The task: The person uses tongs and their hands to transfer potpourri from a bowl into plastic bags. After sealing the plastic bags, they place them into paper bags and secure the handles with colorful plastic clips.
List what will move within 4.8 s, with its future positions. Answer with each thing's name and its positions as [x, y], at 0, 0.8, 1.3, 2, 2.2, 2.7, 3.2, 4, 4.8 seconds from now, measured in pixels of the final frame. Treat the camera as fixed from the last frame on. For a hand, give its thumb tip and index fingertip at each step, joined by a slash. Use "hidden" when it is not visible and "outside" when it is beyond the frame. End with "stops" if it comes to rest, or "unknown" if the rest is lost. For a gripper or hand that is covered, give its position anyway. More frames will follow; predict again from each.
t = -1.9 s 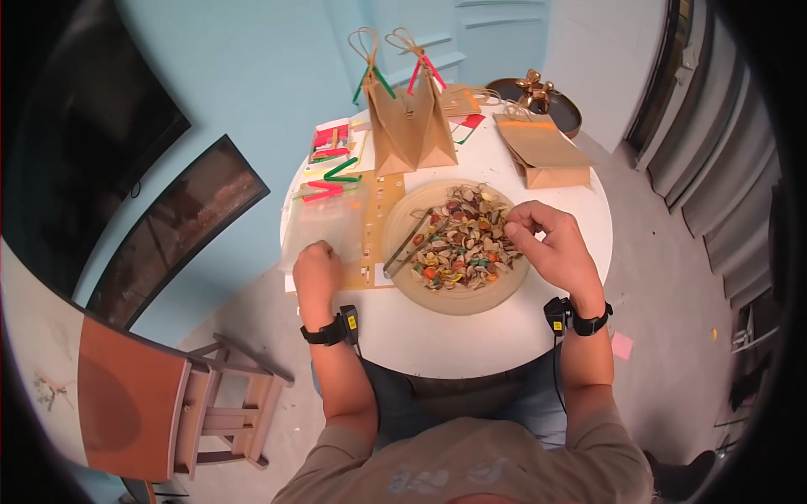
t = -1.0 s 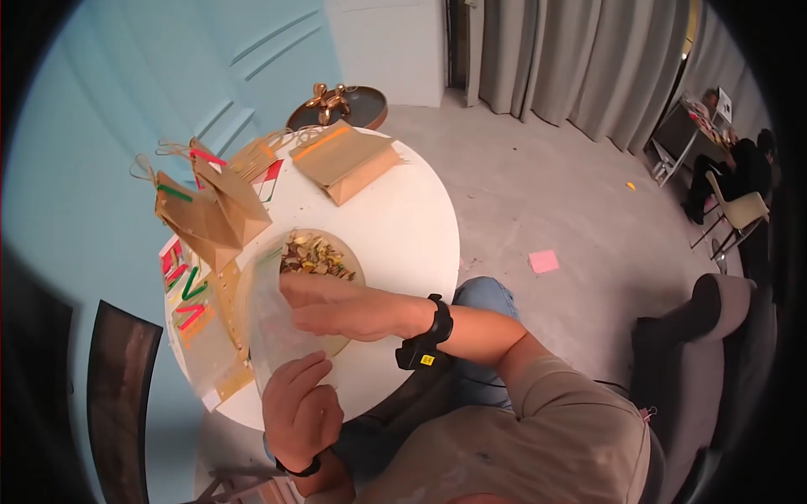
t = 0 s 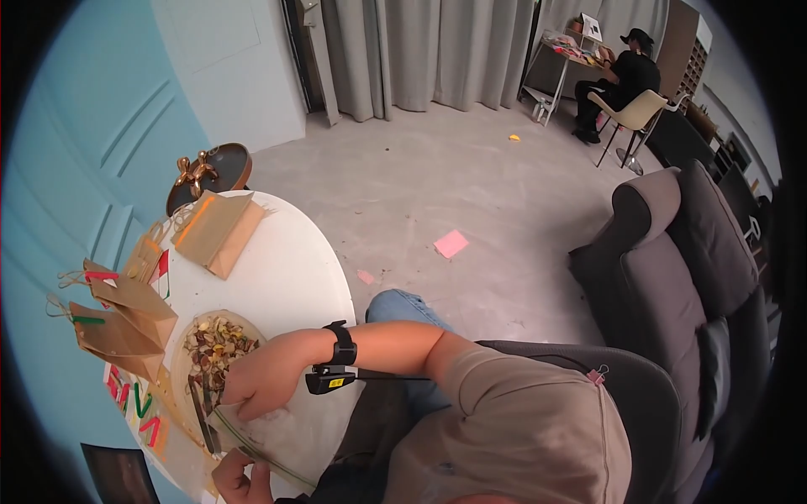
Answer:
clear zip plastic bag: [277, 441] [226, 398] [227, 396] [242, 332] [241, 329] [230, 324] [230, 327] [240, 328] [238, 332]
metal tongs: [203, 412] [203, 412] [203, 412] [201, 398] [202, 397] [209, 415] [212, 405] [205, 379] [202, 447]
left hand: [253, 460]/[253, 461] [219, 451]/[221, 450] [231, 433]/[232, 448] [207, 410]/[192, 411] [207, 408]/[195, 408] [213, 422]/[202, 419] [214, 412]/[206, 412] [204, 399]/[192, 392] [200, 458]/[199, 467]
right hand: [247, 420]/[255, 406] [245, 452]/[258, 436] [235, 393]/[219, 390] [234, 297]/[235, 293] [232, 291]/[232, 288] [225, 289]/[222, 284] [226, 293]/[221, 289] [227, 296]/[226, 295] [227, 296]/[226, 295]

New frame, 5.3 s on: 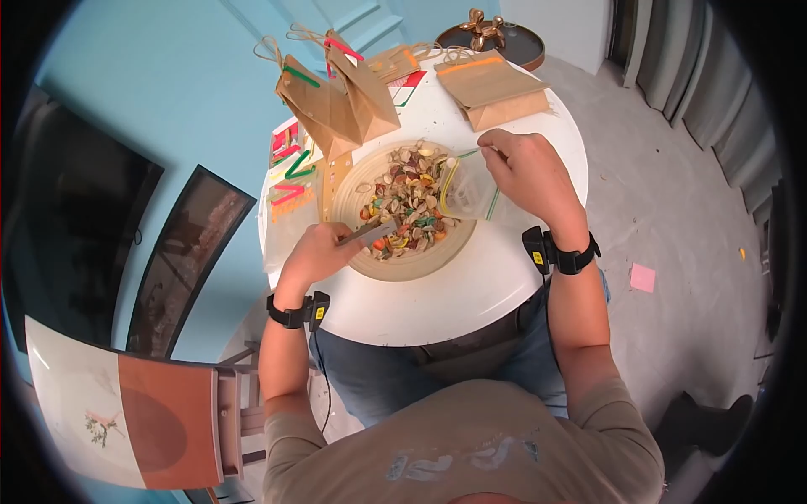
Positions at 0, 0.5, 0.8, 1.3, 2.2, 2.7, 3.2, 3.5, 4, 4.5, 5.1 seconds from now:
clear zip plastic bag: [473, 188] [477, 189] [473, 191] [470, 195] [477, 188] [481, 188] [479, 189] [474, 191] [476, 192] [487, 187] [495, 179]
metal tongs: [367, 236] [367, 229] [364, 226] [410, 203] [375, 165] [393, 171] [384, 180] [369, 177] [445, 200] [397, 138] [395, 158]
left hand: [360, 244]/[350, 246] [369, 236]/[359, 237] [360, 236]/[353, 236] [402, 215]/[392, 209] [371, 170]/[356, 184] [389, 174]/[378, 185] [374, 185]/[364, 193] [356, 187]/[346, 192] [433, 213]/[421, 202] [393, 151]/[377, 152] [396, 172]/[375, 171]
right hand: [492, 151]/[487, 149] [494, 151]/[488, 149] [489, 151]/[485, 150] [481, 154]/[478, 151] [492, 150]/[486, 149] [494, 150]/[490, 149] [491, 151]/[486, 149] [485, 152]/[479, 151] [488, 151]/[483, 150] [507, 148]/[501, 146] [519, 143]/[514, 138]

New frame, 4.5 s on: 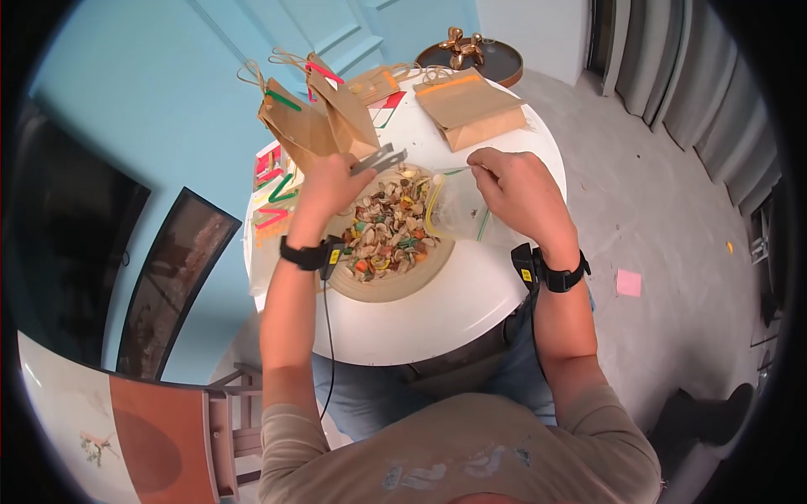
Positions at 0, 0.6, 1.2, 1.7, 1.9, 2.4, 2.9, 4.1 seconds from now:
clear zip plastic bag: [463, 208] [470, 200] [474, 202] [468, 205] [460, 209] [449, 218] [440, 219] [440, 220]
metal tongs: [376, 161] [374, 181] [350, 205] [331, 237] [349, 233] [348, 232] [377, 214] [349, 239]
left hand: [372, 174]/[356, 175] [375, 196]/[355, 195] [342, 219]/[328, 222] [327, 240]/[318, 255] [342, 236]/[333, 251] [343, 235]/[337, 244] [359, 225]/[351, 230] [343, 239]/[330, 255]
right hand: [480, 169]/[476, 167] [492, 163]/[488, 159] [496, 163]/[491, 159] [487, 165]/[483, 161] [477, 171]/[472, 167] [459, 178]/[455, 176] [445, 180]/[442, 180] [445, 180]/[442, 181]

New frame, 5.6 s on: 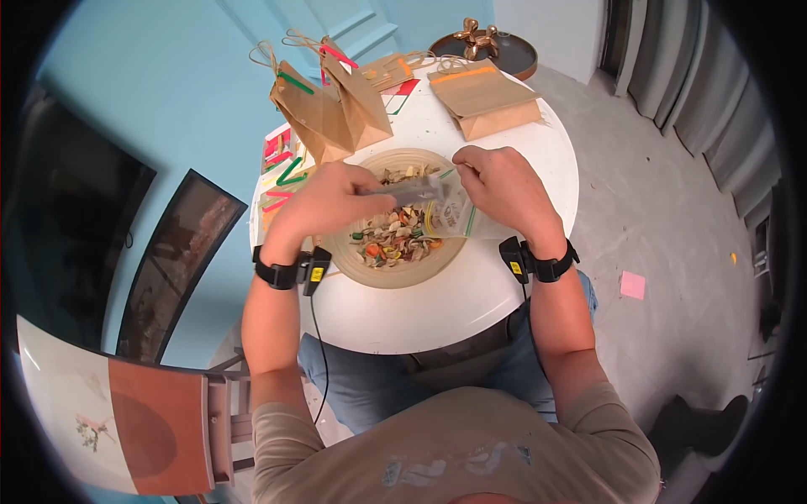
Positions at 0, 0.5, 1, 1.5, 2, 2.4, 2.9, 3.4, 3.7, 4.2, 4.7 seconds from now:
metal tongs: [405, 193] [345, 201] [370, 200] [356, 199] [428, 198] [357, 177] [363, 194] [385, 198] [376, 200] [404, 198] [344, 220]
left hand: [388, 203]/[372, 206] [341, 199]/[329, 218] [367, 201]/[355, 215] [351, 203]/[341, 217] [409, 203]/[398, 205] [349, 182]/[333, 200] [361, 193]/[349, 210] [379, 198]/[373, 208] [365, 202]/[359, 213] [386, 201]/[371, 210] [336, 225]/[319, 239]

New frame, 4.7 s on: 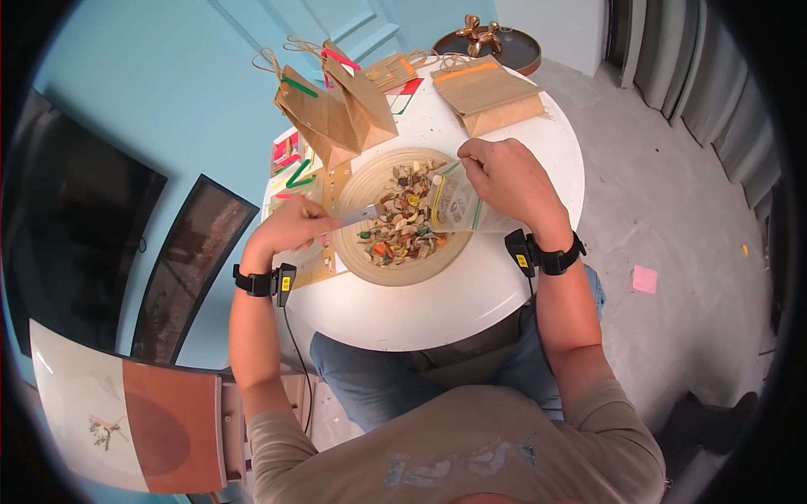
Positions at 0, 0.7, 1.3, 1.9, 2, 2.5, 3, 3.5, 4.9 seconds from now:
clear zip plastic bag: [463, 200] [460, 202] [460, 202] [456, 205] [458, 205] [464, 201] [463, 202] [473, 220] [463, 208]
metal tongs: [349, 219] [379, 227] [372, 225] [418, 197] [420, 194] [351, 199] [366, 212] [361, 209] [352, 218]
left hand: [342, 225]/[325, 239] [370, 230]/[359, 238] [363, 229]/[355, 238] [401, 206]/[385, 208] [408, 205]/[390, 205] [345, 206]/[335, 217] [359, 219]/[348, 227] [348, 217]/[338, 227] [341, 228]/[329, 237]
right hand: [470, 160]/[467, 159] [468, 162]/[463, 162] [467, 162]/[462, 162] [462, 164]/[458, 163] [465, 163]/[460, 163] [473, 160]/[466, 161] [471, 161]/[465, 161] [473, 180]/[474, 177] [469, 167]/[468, 167]

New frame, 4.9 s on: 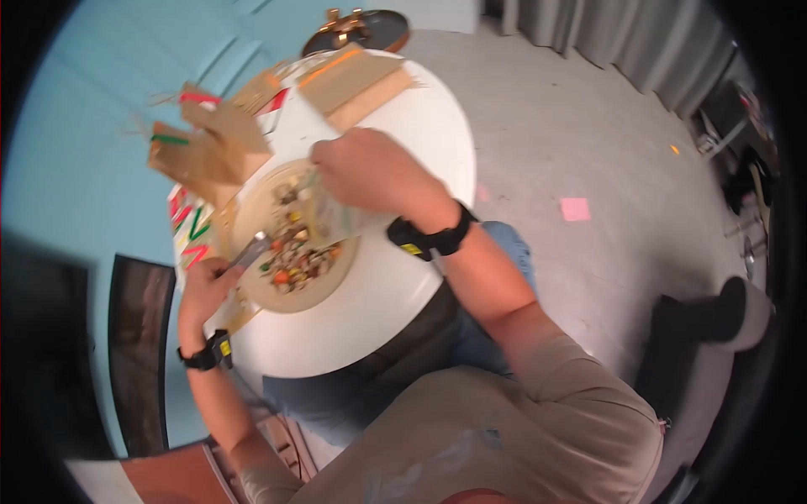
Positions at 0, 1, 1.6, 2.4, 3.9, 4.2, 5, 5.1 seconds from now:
clear zip plastic bag: [335, 214] [335, 213] [333, 212] [334, 212] [330, 215] [329, 212] [331, 184] [332, 181]
metal tongs: [246, 256] [268, 250] [298, 216] [256, 287] [278, 228] [270, 233] [273, 254] [282, 242]
left hand: [238, 270]/[232, 282] [262, 259]/[260, 266] [291, 231]/[281, 231] [251, 299]/[248, 312] [271, 246]/[260, 251] [268, 253]/[257, 254] [275, 270]/[259, 271] [282, 259]/[268, 259]
right hand: [328, 170]/[330, 169] [328, 166]/[330, 167] [324, 163]/[326, 165] [326, 164]/[327, 166] [319, 170]/[320, 171] [321, 166]/[321, 166] [333, 133]/[331, 129] [336, 128]/[333, 124]

